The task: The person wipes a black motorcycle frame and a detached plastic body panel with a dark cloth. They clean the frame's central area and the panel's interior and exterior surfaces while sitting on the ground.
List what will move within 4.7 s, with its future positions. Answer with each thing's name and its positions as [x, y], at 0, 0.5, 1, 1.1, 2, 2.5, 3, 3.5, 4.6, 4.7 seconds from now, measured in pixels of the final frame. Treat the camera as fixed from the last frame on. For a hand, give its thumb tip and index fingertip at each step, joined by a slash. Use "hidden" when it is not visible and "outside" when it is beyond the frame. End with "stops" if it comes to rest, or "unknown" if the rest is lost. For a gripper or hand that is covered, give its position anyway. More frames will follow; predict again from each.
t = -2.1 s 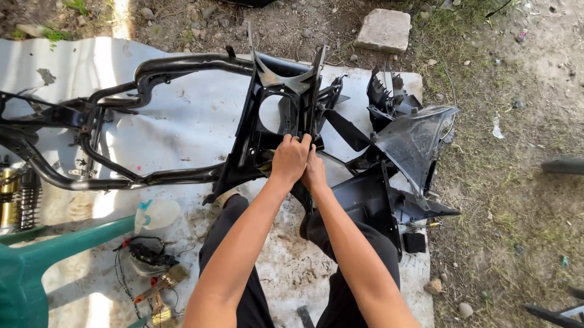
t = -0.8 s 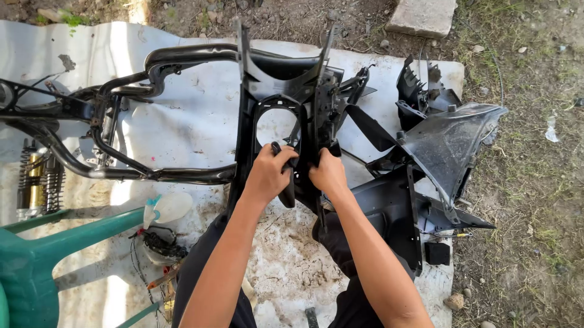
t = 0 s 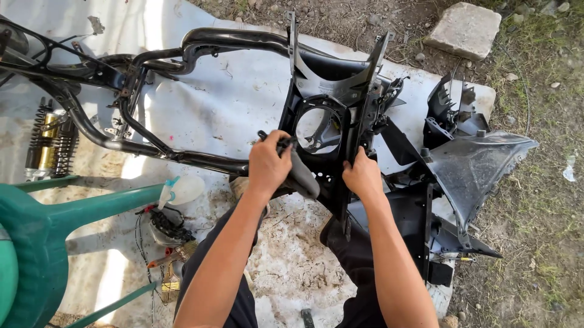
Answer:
dark cloth with yellow patch: [297, 170] [295, 169] [295, 186] [297, 184] [321, 179] [346, 146] [335, 156] [326, 146] [314, 147] [316, 145]
left hand: [290, 145]/[288, 138] [291, 147]/[287, 141] [287, 163]/[289, 150] [290, 151]/[294, 138] [335, 162]/[335, 153] [350, 116]/[348, 106] [342, 122]/[345, 112] [326, 112]/[328, 98] [298, 116]/[293, 104] [305, 109]/[299, 98]
right hand: [346, 162]/[358, 152] [348, 163]/[361, 153] [348, 164]/[355, 158] [350, 162]/[356, 156] [345, 164]/[356, 153] [348, 166]/[351, 150] [347, 165]/[357, 140] stops

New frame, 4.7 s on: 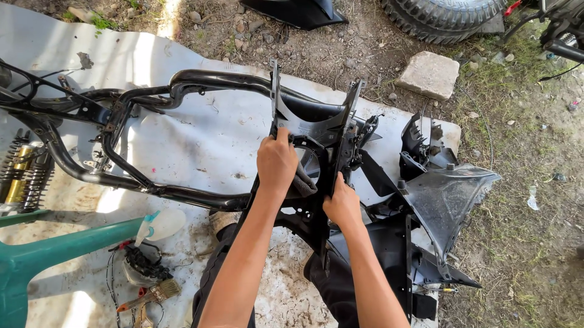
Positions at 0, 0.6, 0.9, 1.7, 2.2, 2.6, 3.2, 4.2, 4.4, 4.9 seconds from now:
black plastic body panel with oval opening: [299, 182] [294, 185] [297, 186] [298, 186] [300, 185] [298, 185] [303, 185] [293, 187] [291, 188] [279, 180]
dark cloth with yellow patch: [301, 180] [280, 172] [295, 184] [272, 172] [271, 190] [259, 208] [276, 202] [260, 229] [280, 203] [262, 208]
left hand: [290, 146]/[284, 136] [317, 154]/[323, 142] [282, 148]/[285, 137] [275, 137]/[277, 126] [279, 149]/[280, 142] [271, 174]/[270, 167] [283, 197]/[280, 180] [289, 210]/[291, 199] [284, 214]/[287, 199] [263, 200]/[257, 182]
right hand: [330, 196]/[340, 172] [328, 196]/[335, 179] [329, 193]/[335, 180] [327, 192]/[333, 177] [329, 191]/[334, 178] [327, 189]/[336, 177] [328, 190]/[342, 175] [326, 190]/[340, 169] [326, 189]/[337, 168] [283, 193]/[292, 158]

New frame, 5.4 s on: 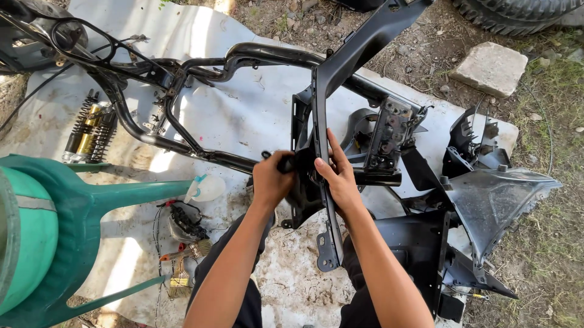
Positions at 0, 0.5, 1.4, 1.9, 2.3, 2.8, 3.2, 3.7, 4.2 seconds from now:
black plastic body panel with oval opening: [315, 150] [315, 151] [339, 153] [362, 158] [365, 160] [365, 155] [364, 154] [358, 150] [359, 151]
dark cloth with yellow patch: [290, 173] [291, 187] [304, 166] [342, 174] [339, 178] [335, 187] [346, 170] [338, 170] [359, 224]
left hand: [295, 166]/[293, 153] [292, 194]/[298, 178] [309, 165]/[309, 151] [342, 155]/[340, 143] [346, 159]/[348, 145] [336, 161]/[336, 150] [349, 151]/[349, 139] [381, 169]/[388, 157] [380, 201]/[382, 192]
right hand: [316, 161]/[330, 131] [320, 159]/[333, 128] [352, 169]/[365, 129] [390, 162]/[396, 155] [398, 156]/[409, 153] [399, 157]/[411, 149] [401, 136]/[411, 132] [395, 136]/[389, 138] [398, 137]/[392, 136]

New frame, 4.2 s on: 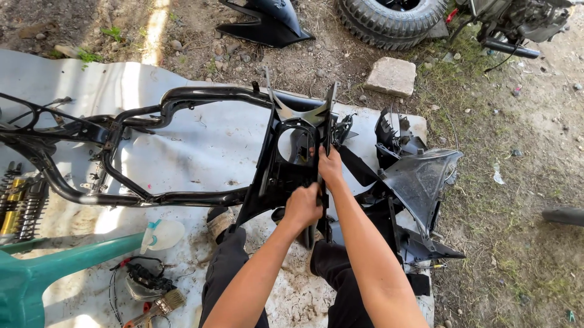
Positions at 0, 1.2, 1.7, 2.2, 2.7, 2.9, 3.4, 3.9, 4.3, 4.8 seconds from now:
black plastic body panel with oval opening: [292, 166] [311, 123] [449, 117] [443, 251] [350, 253] [335, 219] [304, 162] [292, 162] [289, 165] [293, 168]
dark cloth with yellow patch: [306, 230] [298, 237] [290, 254] [219, 216] [175, 193] [170, 206] [235, 200] [265, 200] [257, 217] [284, 210]
left hand: [318, 204]/[318, 195] [319, 198]/[299, 172] [340, 226]/[353, 168] [289, 206]/[333, 190] [261, 181]/[328, 193] [231, 156]/[276, 133] [235, 159]/[218, 149] [264, 191]/[253, 176] [283, 200]/[283, 186] [293, 189]/[295, 177]
right hand: [320, 146]/[315, 147] [336, 120]/[341, 107] [476, 169]/[429, 161] outside/[487, 300] [444, 233]/[398, 235] [385, 228]/[386, 213] [324, 168]/[323, 159] [312, 166]/[313, 161] [311, 169]/[313, 160] [311, 173]/[315, 159]

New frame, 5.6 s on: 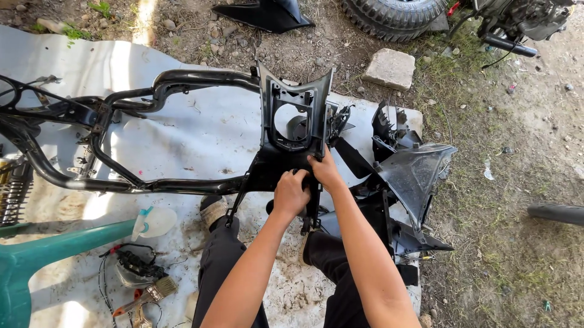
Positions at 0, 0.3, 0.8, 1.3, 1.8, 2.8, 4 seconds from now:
black plastic body panel with oval opening: [290, 151] [290, 152] [292, 150] [283, 156] [283, 156] [272, 168] [272, 168]
dark cloth with yellow patch: [278, 202] [252, 197] [276, 198] [287, 198] [250, 191] [276, 193] [47, 268]
left hand: [307, 186]/[308, 174] [275, 177]/[278, 168] [301, 186]/[302, 173] [291, 187]/[286, 178] [248, 181]/[241, 174] [278, 185]/[270, 177] [53, 257]/[53, 252]
right hand: [308, 158]/[311, 142] [307, 157]/[311, 141] [307, 156]/[313, 144] [309, 178]/[320, 162] [311, 177]/[322, 155] [283, 196]/[286, 181] [68, 293]/[61, 279]

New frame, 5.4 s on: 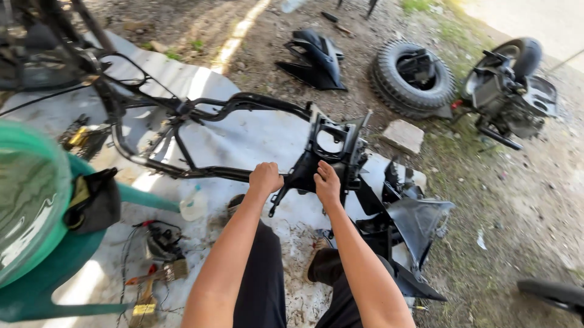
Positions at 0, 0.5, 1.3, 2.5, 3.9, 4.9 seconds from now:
black plastic body panel with oval opening: [323, 159] [333, 154] [348, 148] [344, 151] [340, 146] [338, 152]
left hand: [276, 177]/[272, 174] [300, 173]/[290, 162] [309, 168]/[309, 161] [318, 175]/[318, 166] [305, 165]/[307, 153] [305, 175]/[308, 159]
right hand: [315, 176]/[321, 163] [339, 187]/[347, 178] [364, 170]/[362, 169] [354, 151]/[322, 152] [352, 179]/[354, 171] [350, 181]/[363, 174]

